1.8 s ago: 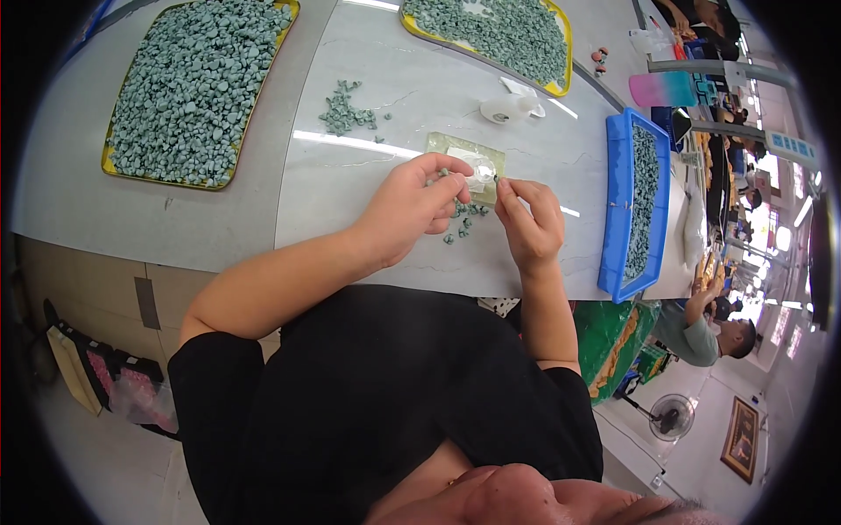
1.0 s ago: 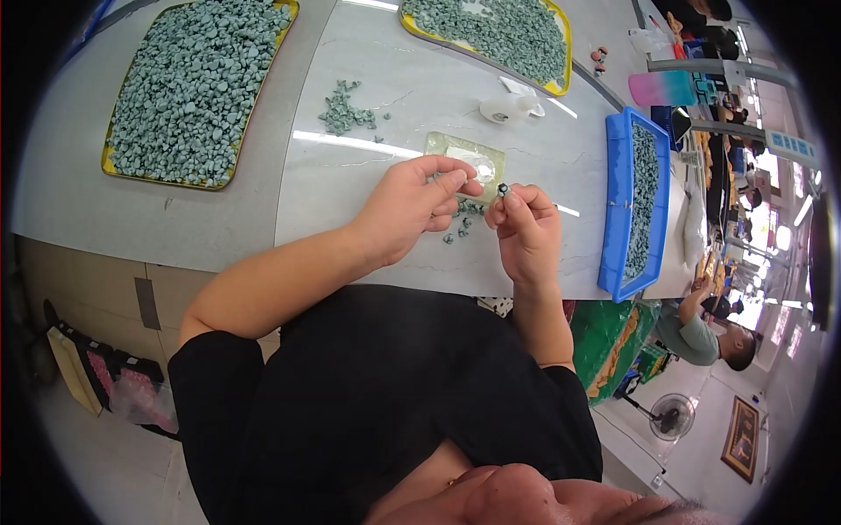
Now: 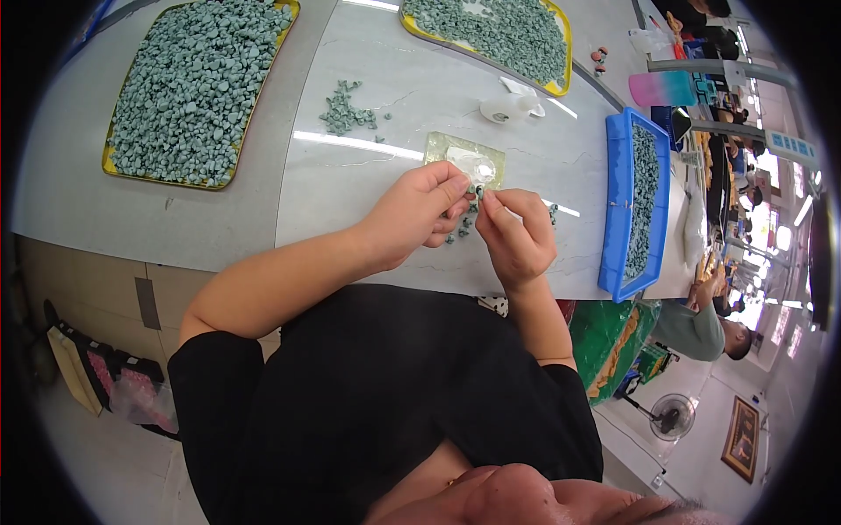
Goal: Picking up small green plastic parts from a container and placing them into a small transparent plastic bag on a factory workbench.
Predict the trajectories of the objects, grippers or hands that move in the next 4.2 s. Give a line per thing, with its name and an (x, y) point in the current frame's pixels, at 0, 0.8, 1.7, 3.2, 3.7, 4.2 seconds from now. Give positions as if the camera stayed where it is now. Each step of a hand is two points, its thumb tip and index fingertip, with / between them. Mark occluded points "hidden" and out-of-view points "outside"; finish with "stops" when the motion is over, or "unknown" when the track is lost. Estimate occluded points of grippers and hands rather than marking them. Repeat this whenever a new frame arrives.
small dark green plastic part: hidden hidden hidden (493, 180) (488, 177) (483, 194)
left hand: (467, 179)/(464, 196) (470, 193)/(460, 203) (475, 206)/(463, 224) (465, 197)/(478, 194) (456, 182)/(457, 182) (462, 175)/(452, 200)
right hand: (484, 202)/(490, 194) (476, 207)/(481, 198) (538, 200)/(537, 188) (499, 195)/(501, 185) (494, 191)/(497, 181) (485, 205)/(490, 201)

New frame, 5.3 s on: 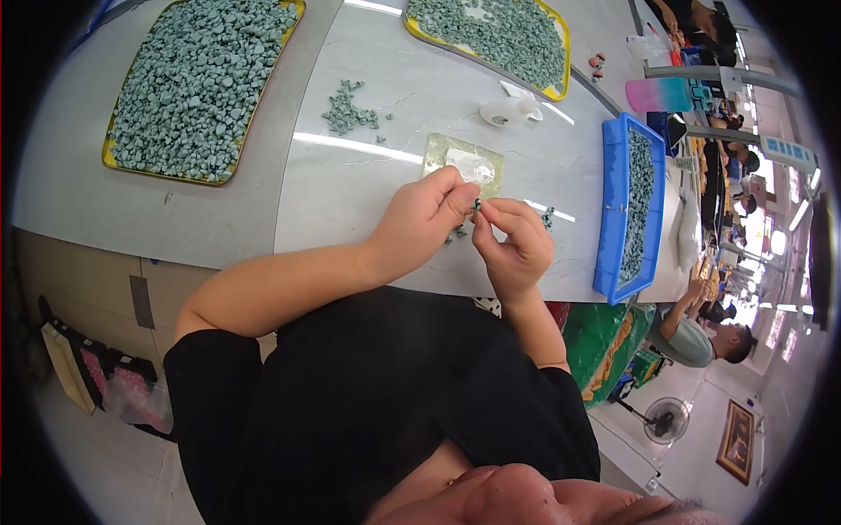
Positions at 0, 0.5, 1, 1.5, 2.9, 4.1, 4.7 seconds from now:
small dark green plastic part: hidden hidden hidden (547, 197) (489, 177) (464, 195) (461, 206)
left hand: (471, 190)/(458, 209) (471, 190)/(458, 209) (479, 211)/(463, 224) (469, 182)/(479, 193) (462, 186)/(464, 184) (458, 173)/(441, 211) (456, 187)/(444, 215)
right hand: (472, 215)/(482, 205) (473, 211)/(482, 203) (540, 207)/(541, 198) (543, 201)/(549, 190) (496, 193)/(496, 182) (462, 205)/(470, 201) (454, 215)/(464, 209)

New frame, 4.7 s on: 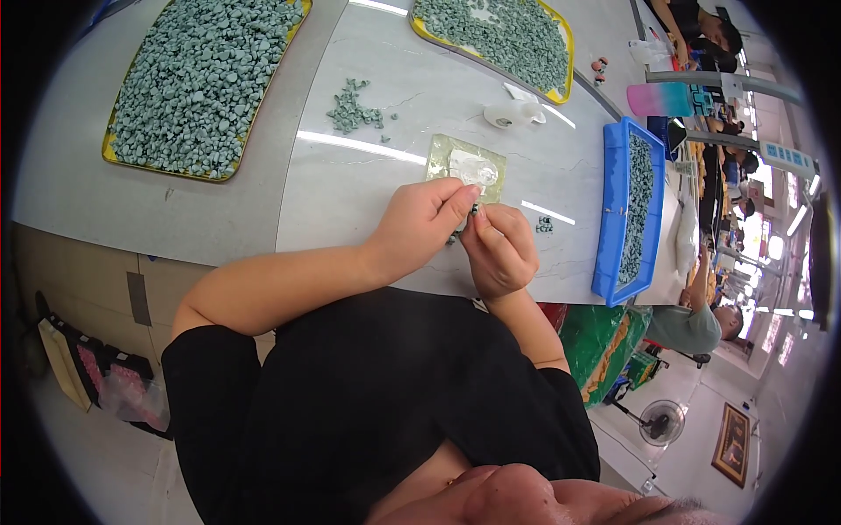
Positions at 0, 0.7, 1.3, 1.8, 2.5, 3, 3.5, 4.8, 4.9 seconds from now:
small dark green plastic part: hidden (548, 216) (492, 210) (508, 190) (502, 178) (494, 177) (513, 186) (481, 193) (477, 193)
left hand: (471, 190)/(457, 218) (471, 199)/(476, 202) (489, 204)/(488, 218) (471, 194)/(478, 198) (462, 170)/(475, 184) (459, 172)/(474, 182) (474, 178)/(482, 178) unknown
right hand: (467, 217)/(478, 212) (549, 220)/(551, 206) (494, 214)/(500, 204) (511, 202)/(514, 189) (506, 191)/(508, 178) (500, 193)/(501, 180) (520, 195)/(513, 185) (483, 204)/(490, 196) (480, 204)/(486, 196)

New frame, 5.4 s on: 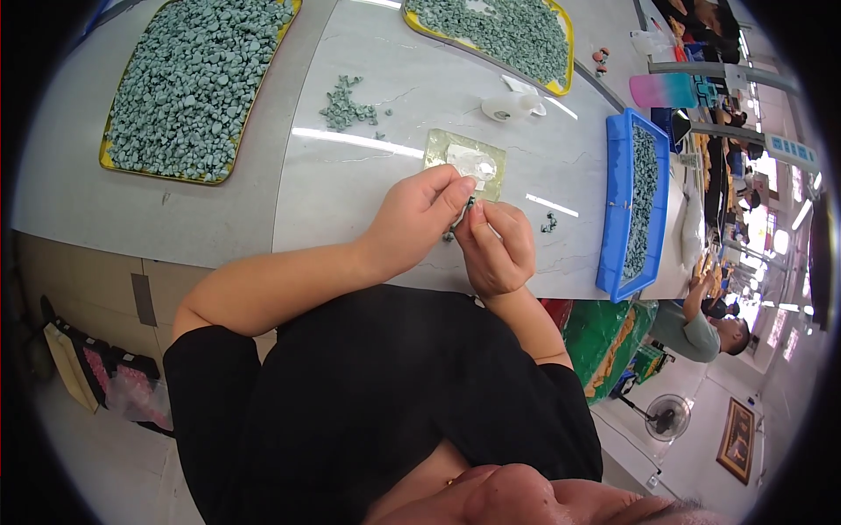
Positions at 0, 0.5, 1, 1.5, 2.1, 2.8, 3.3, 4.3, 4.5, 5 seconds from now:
small dark green plastic part: hidden hidden hidden hidden (575, 212) (658, 380) (601, 384) (649, 296) (641, 289) (637, 277)
handful of small green plastic parts: hidden hidden hidden hidden hidden hidden hidden (619, 306) (602, 279) (596, 290)
left hand: (470, 183)/(460, 207) (478, 186)/(467, 210) (466, 177)/(450, 214) (479, 193)/(461, 222) (538, 201)/(540, 214) (608, 392)/(607, 377) (574, 389)/(584, 374) (658, 265)/(649, 261) (639, 247)/(630, 238) (620, 247)/(612, 268)
right hand: (462, 214)/(475, 207) (477, 214)/(485, 203) (472, 212)/(479, 202) (552, 213)/(554, 199) (574, 220)/(582, 211) (654, 383)/(661, 378) (606, 382)/(621, 378) (642, 307)/(652, 302) (635, 299)/(646, 294) (629, 293)/(643, 288)

